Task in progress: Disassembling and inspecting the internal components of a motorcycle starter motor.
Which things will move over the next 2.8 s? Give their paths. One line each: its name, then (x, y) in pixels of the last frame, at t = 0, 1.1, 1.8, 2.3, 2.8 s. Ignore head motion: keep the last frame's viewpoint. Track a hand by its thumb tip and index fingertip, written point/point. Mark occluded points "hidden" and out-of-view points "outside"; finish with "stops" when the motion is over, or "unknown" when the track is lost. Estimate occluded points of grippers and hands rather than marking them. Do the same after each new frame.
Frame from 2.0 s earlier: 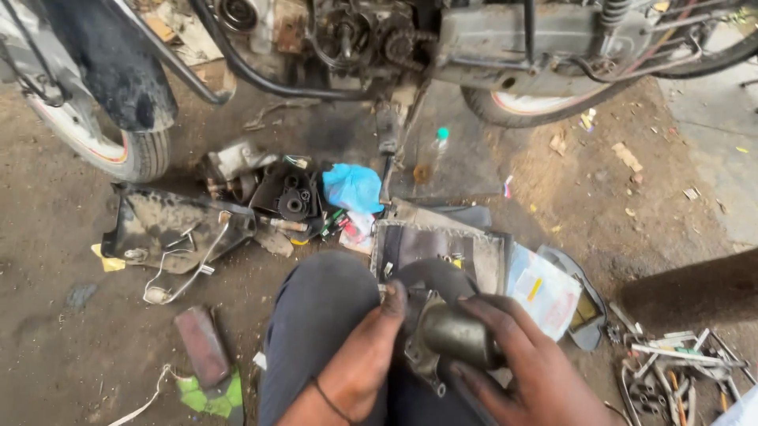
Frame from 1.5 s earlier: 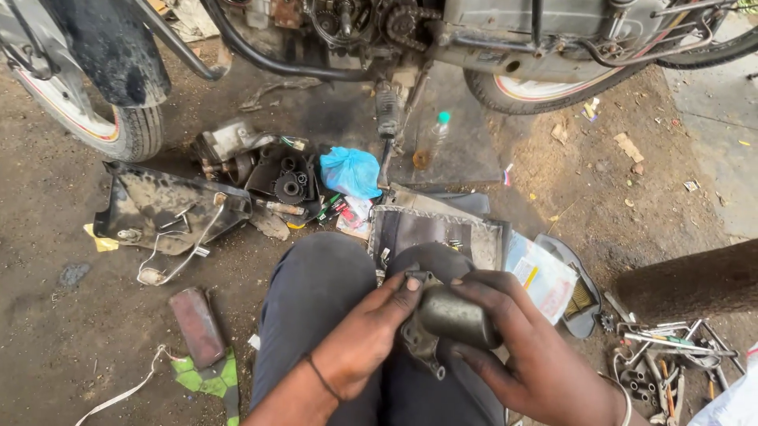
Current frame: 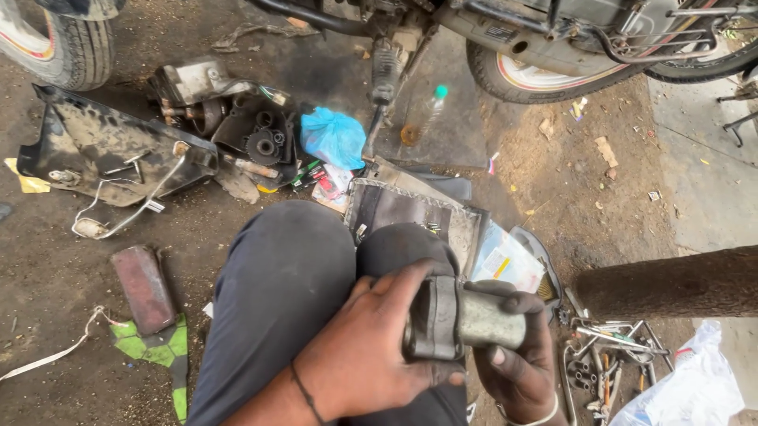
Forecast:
metal starter motor: (464, 319) (454, 307) (373, 320) (321, 334) (430, 327)
left hand: (457, 383)/(429, 262) (460, 361)/(439, 252) (313, 310)/(329, 258) (292, 330)/(315, 297) (413, 359)/(426, 288)
right hand: (494, 350)/(508, 305) (492, 339)/(495, 291) (442, 341)/(453, 335) unknown

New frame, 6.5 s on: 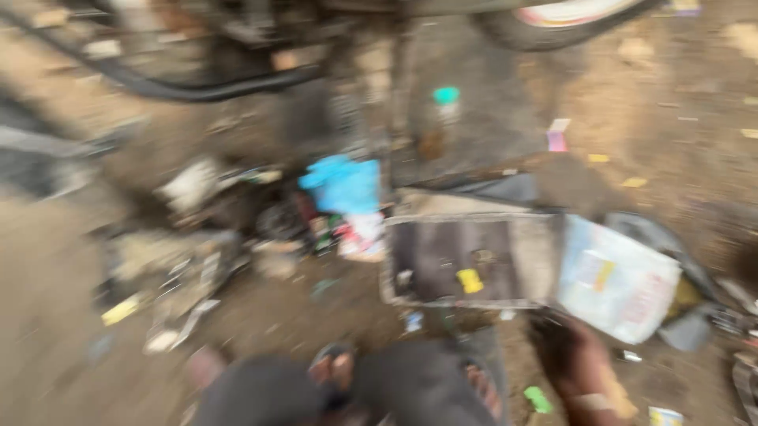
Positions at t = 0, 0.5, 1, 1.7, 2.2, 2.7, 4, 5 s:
right hand: (556, 323)/(541, 310) outside outside outside outside outside outside outside

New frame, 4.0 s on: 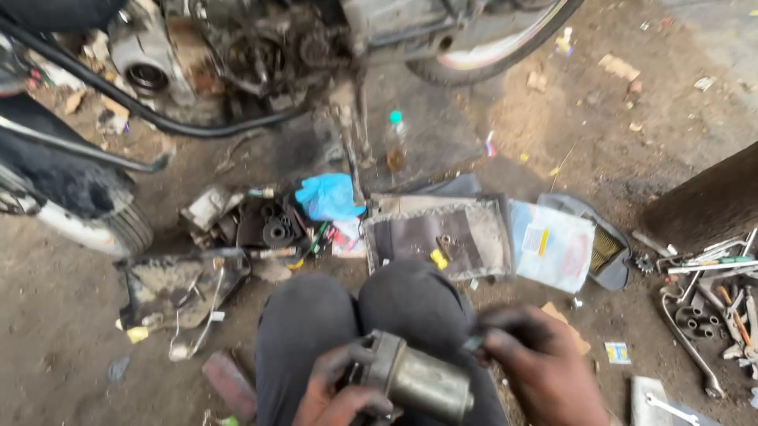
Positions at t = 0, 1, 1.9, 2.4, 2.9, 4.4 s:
metal starter motor: (415, 379) (399, 388) hidden hidden (320, 383) (400, 326)
small metal screw: (473, 344) (406, 362) hidden hidden hidden hidden
left hand: (379, 408)/(374, 391) (372, 415)/(381, 406) unknown
right hand: (492, 340)/(488, 331) (421, 372)/(430, 362) (488, 280)/(473, 272) unknown

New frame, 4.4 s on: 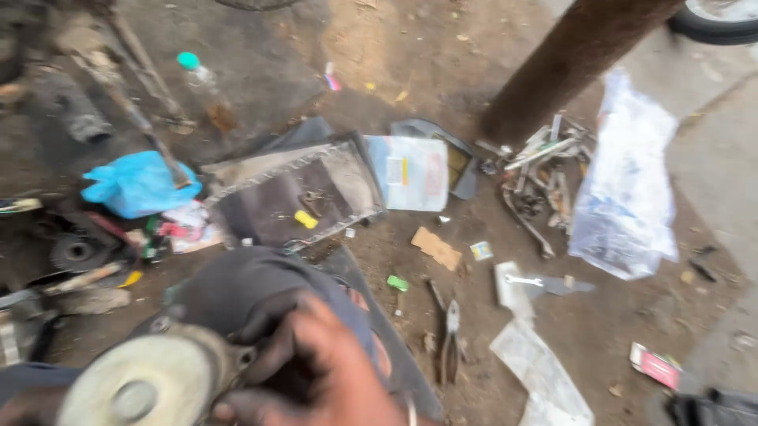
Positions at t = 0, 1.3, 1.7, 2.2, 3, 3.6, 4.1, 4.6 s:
metal starter motor: (154, 381) hidden hidden hidden (178, 372) (216, 309) (232, 283) (173, 393)

